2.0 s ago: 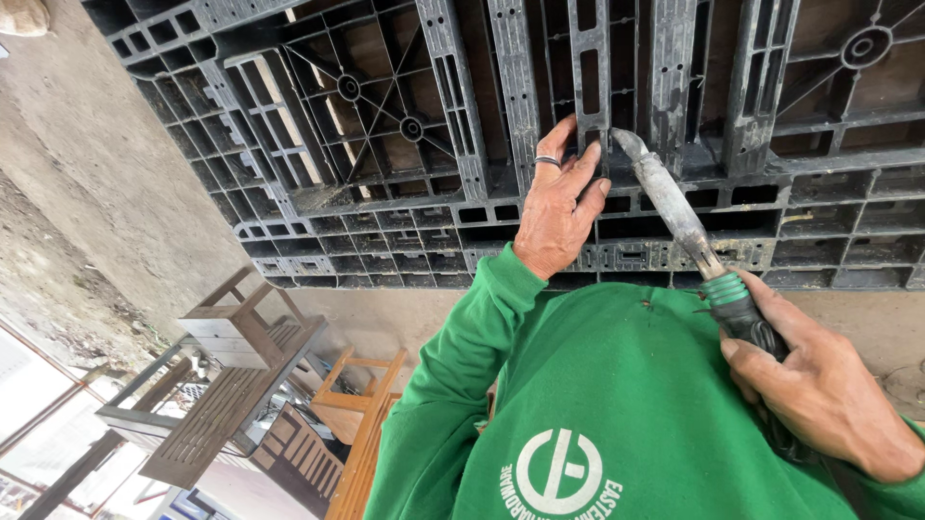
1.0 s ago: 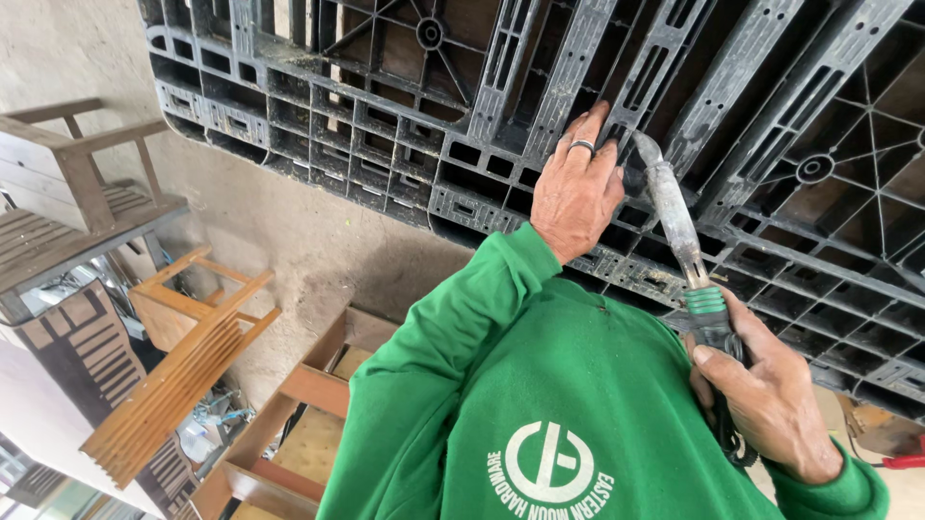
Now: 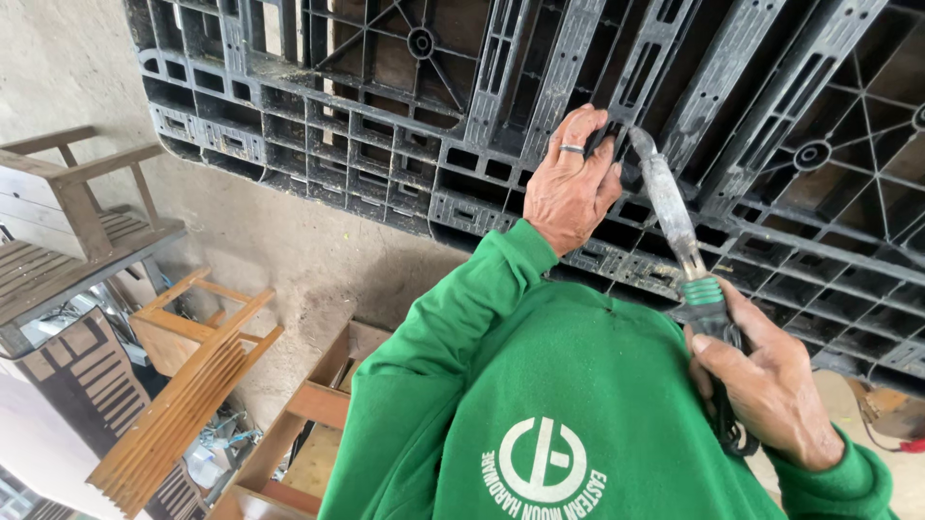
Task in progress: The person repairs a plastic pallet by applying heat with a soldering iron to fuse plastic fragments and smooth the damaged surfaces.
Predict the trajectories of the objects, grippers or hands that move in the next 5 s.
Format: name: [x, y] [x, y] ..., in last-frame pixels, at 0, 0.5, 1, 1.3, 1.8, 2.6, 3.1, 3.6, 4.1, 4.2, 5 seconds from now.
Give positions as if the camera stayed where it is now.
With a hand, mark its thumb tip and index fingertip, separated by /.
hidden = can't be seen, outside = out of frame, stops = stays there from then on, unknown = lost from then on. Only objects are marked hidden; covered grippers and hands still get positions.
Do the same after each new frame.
soldering iron with green and black handle: [694, 269] [759, 284] [775, 271] [760, 279] [749, 257] [739, 253] [759, 244] [762, 239] [778, 247] [775, 247] [759, 247]
left hand: [617, 166]/[608, 141] [625, 151]/[601, 152] [622, 137]/[606, 142] [622, 150]/[608, 131] [627, 156]/[614, 141] [618, 163]/[605, 144] [620, 157]/[609, 138] [616, 157]/[607, 138] stops
right hand: [700, 342]/[697, 278] [765, 356]/[775, 289] [781, 351]/[793, 278] [749, 358]/[789, 287] [756, 322]/[798, 262] [760, 310]/[785, 256] [781, 298]/[799, 241] [785, 296]/[805, 241] [795, 300]/[819, 248] [795, 301]/[819, 248] [785, 304]/[806, 244]

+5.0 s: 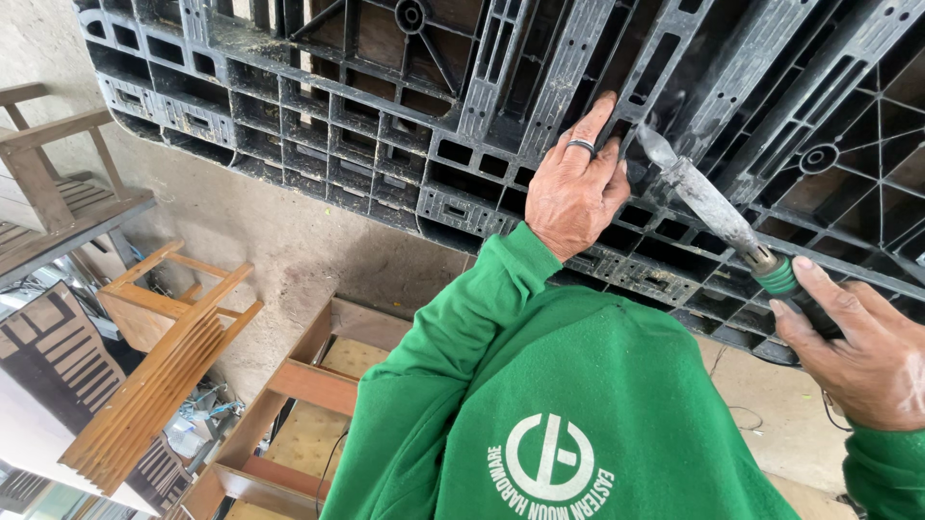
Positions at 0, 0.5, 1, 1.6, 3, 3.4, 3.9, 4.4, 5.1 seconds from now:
soldering iron with green and black handle: [759, 259] [765, 254] [785, 224] [790, 239] [675, 282] [689, 291] [716, 271] [722, 273] [635, 285]
left hand: [619, 165]/[612, 146] [624, 168]/[618, 146] [627, 164]/[629, 137] [637, 163]/[641, 135] [593, 163]/[580, 130] [550, 152]/[560, 92] [546, 151]/[567, 109] [546, 147]/[561, 109] [572, 183]/[596, 146]
right hand: [780, 316]/[805, 258] [786, 303]/[811, 251] [817, 274]/[823, 232] [808, 319]/[831, 252] [683, 335]/[682, 295] [709, 356]/[704, 308] [723, 328]/[720, 324] [723, 348]/[746, 288] [642, 346]/[636, 306]

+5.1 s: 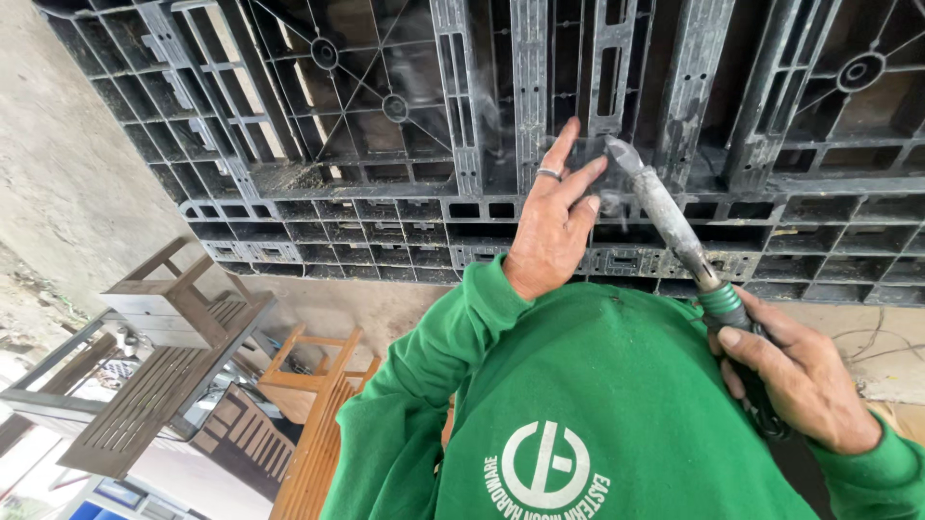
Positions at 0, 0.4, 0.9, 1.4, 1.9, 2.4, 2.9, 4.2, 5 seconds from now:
soldering iron with green and black handle: [704, 274] [759, 271] [792, 204] [802, 173] [794, 168] [797, 167] [799, 166] [721, 258] [740, 241]
left hand: [592, 203]/[603, 161] [597, 199]/[605, 162] [596, 192]/[596, 162] [590, 192]/[588, 160] [591, 191]/[588, 158] [593, 191]/[589, 159] [594, 191]/[590, 158] [577, 185]/[580, 166] [571, 184]/[580, 161]
right hand: [731, 339]/[714, 295] [776, 344]/[801, 277] [805, 225]/[804, 202] [825, 158]/[810, 162] [818, 149]/[807, 143] [816, 155]/[809, 138] [819, 156]/[813, 129] [747, 330]/[758, 265] [761, 316]/[780, 246]

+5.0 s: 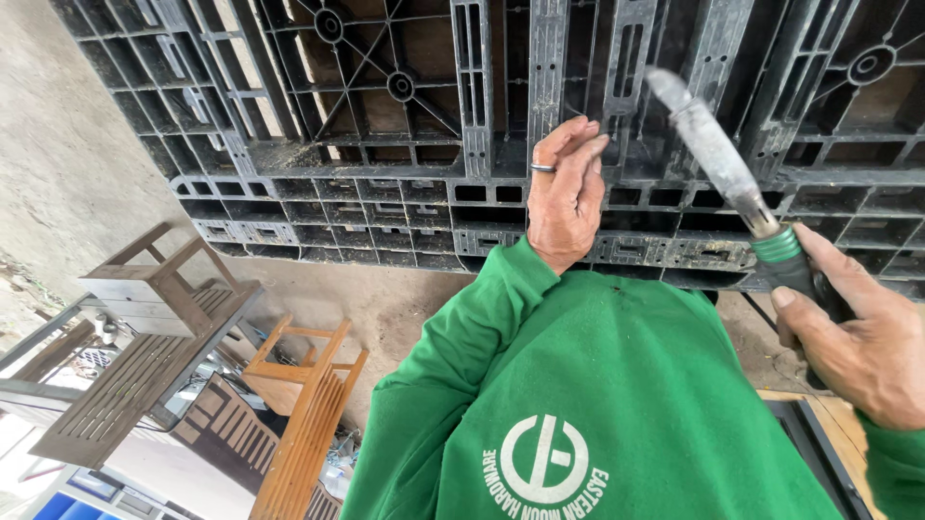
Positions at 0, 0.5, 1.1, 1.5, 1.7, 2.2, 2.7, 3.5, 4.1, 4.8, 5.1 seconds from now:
soldering iron with green and black handle: [762, 224] [778, 213] [795, 254] [768, 308] [746, 296] [798, 199] [842, 142] [862, 197] [865, 208] [830, 221] [841, 190]
left hand: [594, 164]/[605, 140] [610, 140]/[628, 106] [624, 146]/[640, 113] [640, 122]/[679, 89] [602, 113]/[602, 85] [617, 173]/[609, 142] [622, 167]/[617, 140] [578, 166]/[572, 152] [546, 165]/[551, 158] [629, 156]/[615, 115] [661, 122]/[647, 116]
right hand: [782, 299]/[801, 230] [764, 288]/[794, 223] [760, 327]/[787, 276] [741, 386]/[769, 321] [744, 377]/[789, 312] [823, 233]/[833, 231] [871, 183]/[887, 174] [874, 242]/[893, 231] [874, 291]/[901, 279] [826, 302]/[821, 271] [829, 267]/[817, 226]

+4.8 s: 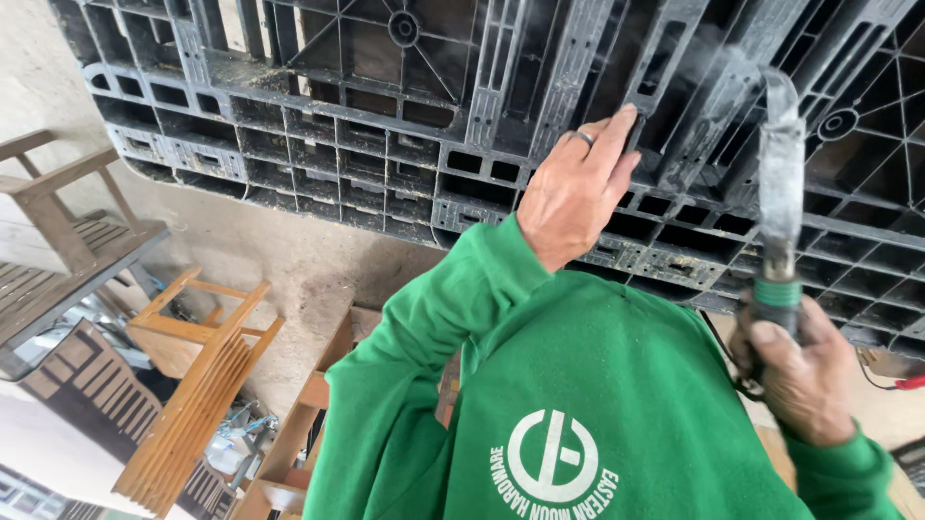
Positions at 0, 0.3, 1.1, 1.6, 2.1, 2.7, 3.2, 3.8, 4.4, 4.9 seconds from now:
soldering iron with green and black handle: [778, 260] [799, 233] [790, 239] [763, 246] [760, 244] [735, 257] [720, 255] [745, 249] [770, 239] [766, 227]
left hand: [630, 158]/[628, 112] [665, 131]/[653, 123] [672, 119]/[623, 86] [656, 158]/[637, 131] [650, 141]/[634, 125] [631, 164]/[633, 133] [629, 162]/[625, 130] [642, 139]/[629, 133] [653, 127]/[616, 147] [624, 179]/[612, 149]
right hand: [762, 332]/[758, 303] [777, 301]/[768, 262] [756, 311]/[791, 261] [768, 313]/[796, 258] [766, 313]/[792, 259] [756, 325]/[736, 296] [765, 308]/[709, 292] [780, 309]/[722, 282] [797, 309]/[753, 271] [720, 306]/[733, 254]

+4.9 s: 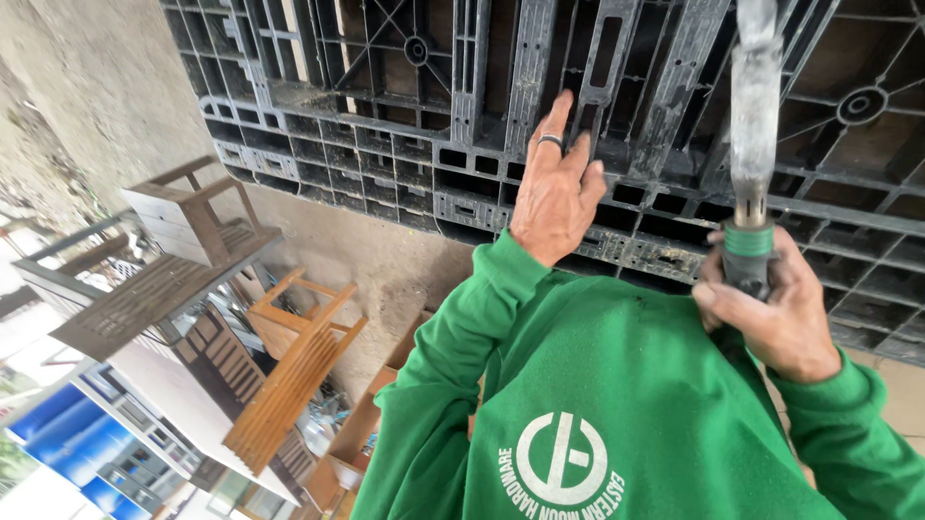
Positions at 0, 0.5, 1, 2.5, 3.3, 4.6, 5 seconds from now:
soldering iron with green and black handle: [750, 205] [641, 173] [651, 167] [662, 215] [663, 214] [583, 309] [599, 307]
small whitish rag: hidden hidden outside hidden hidden [524, 89] [520, 88]
left hand: [596, 166]/[585, 138] [540, 179]/[573, 148] outside [560, 131]/[557, 110] [560, 136]/[576, 125] [528, 143]/[544, 118] [526, 142]/[535, 110]
right hand: [701, 291]/[719, 237] [562, 221]/[605, 181] [568, 201]/[610, 179] [579, 232]/[624, 217] [582, 232]/[625, 217] [571, 359]/[614, 339] [589, 352]/[630, 327]

